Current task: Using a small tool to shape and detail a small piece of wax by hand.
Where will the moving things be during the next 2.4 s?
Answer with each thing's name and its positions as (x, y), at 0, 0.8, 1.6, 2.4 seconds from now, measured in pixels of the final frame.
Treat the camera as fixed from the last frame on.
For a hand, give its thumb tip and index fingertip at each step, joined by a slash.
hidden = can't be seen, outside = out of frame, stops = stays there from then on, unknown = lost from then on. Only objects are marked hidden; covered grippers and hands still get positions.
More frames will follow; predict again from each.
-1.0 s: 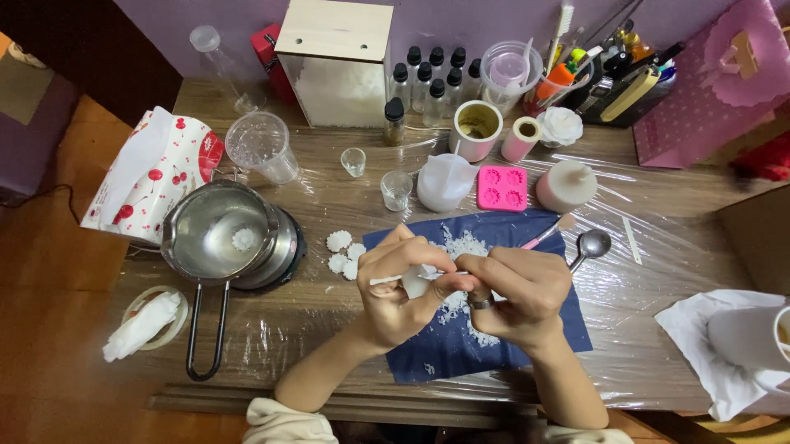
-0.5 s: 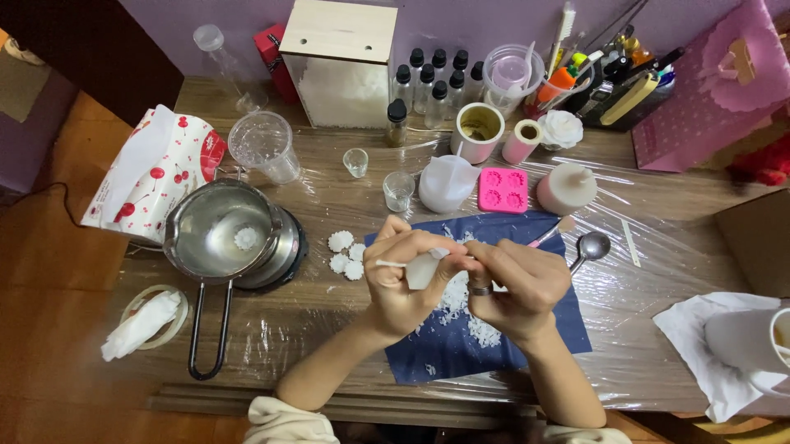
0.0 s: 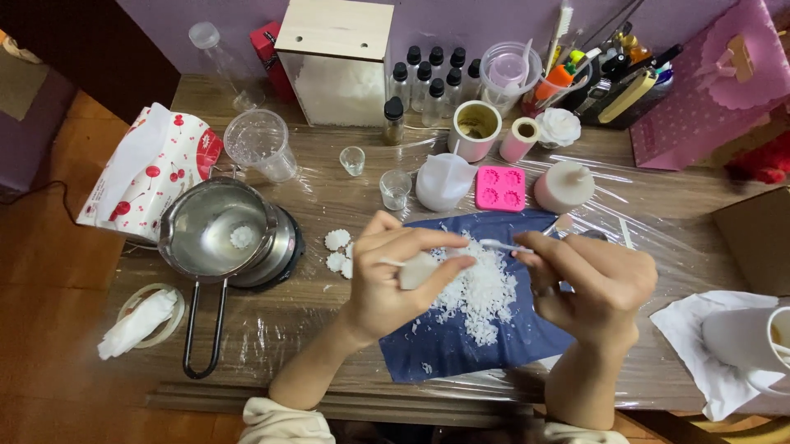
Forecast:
small white wax candle with wick: (417, 270) (439, 279) (420, 294) (406, 280)
small metal carving tool: (512, 248) (467, 294) (462, 283) (469, 262)
left hand: (476, 261)/(465, 248) (494, 312)/(494, 241) (482, 293)/(466, 282) (466, 271)/(456, 249)
right hand: (529, 256)/(520, 242) (483, 289)/(475, 292) (472, 283)/(469, 280) (470, 265)/(470, 261)

